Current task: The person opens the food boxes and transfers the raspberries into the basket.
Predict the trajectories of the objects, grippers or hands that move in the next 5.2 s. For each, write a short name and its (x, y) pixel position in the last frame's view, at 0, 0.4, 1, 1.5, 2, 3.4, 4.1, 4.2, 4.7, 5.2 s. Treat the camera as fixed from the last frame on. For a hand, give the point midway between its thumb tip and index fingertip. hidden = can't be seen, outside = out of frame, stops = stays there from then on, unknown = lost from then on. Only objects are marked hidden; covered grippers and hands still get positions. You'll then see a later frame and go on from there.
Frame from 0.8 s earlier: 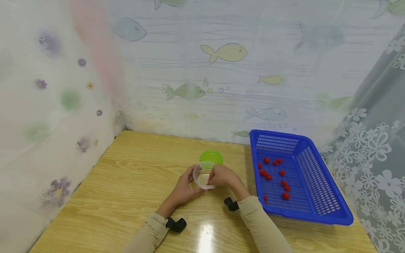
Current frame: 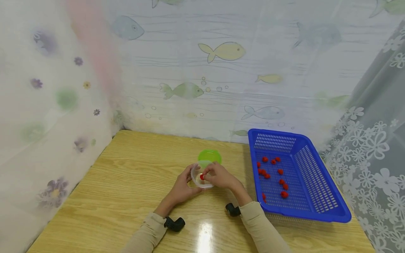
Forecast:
red raspberry: (202, 177) (202, 173) (202, 171) (204, 166) (204, 160) (227, 148) (255, 149) (261, 148) (289, 143) (295, 142)
right hand: (202, 178) (202, 175) (201, 172) (203, 166) (204, 161) (226, 148) (254, 149) (260, 149) (287, 144) (293, 144)

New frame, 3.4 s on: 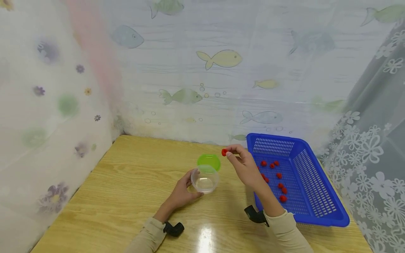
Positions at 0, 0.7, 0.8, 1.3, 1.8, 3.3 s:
red raspberry: (225, 152) (252, 153) (257, 152) (284, 147) (291, 146) (273, 176)
right hand: (223, 153) (251, 153) (256, 153) (283, 148) (289, 148) (283, 150)

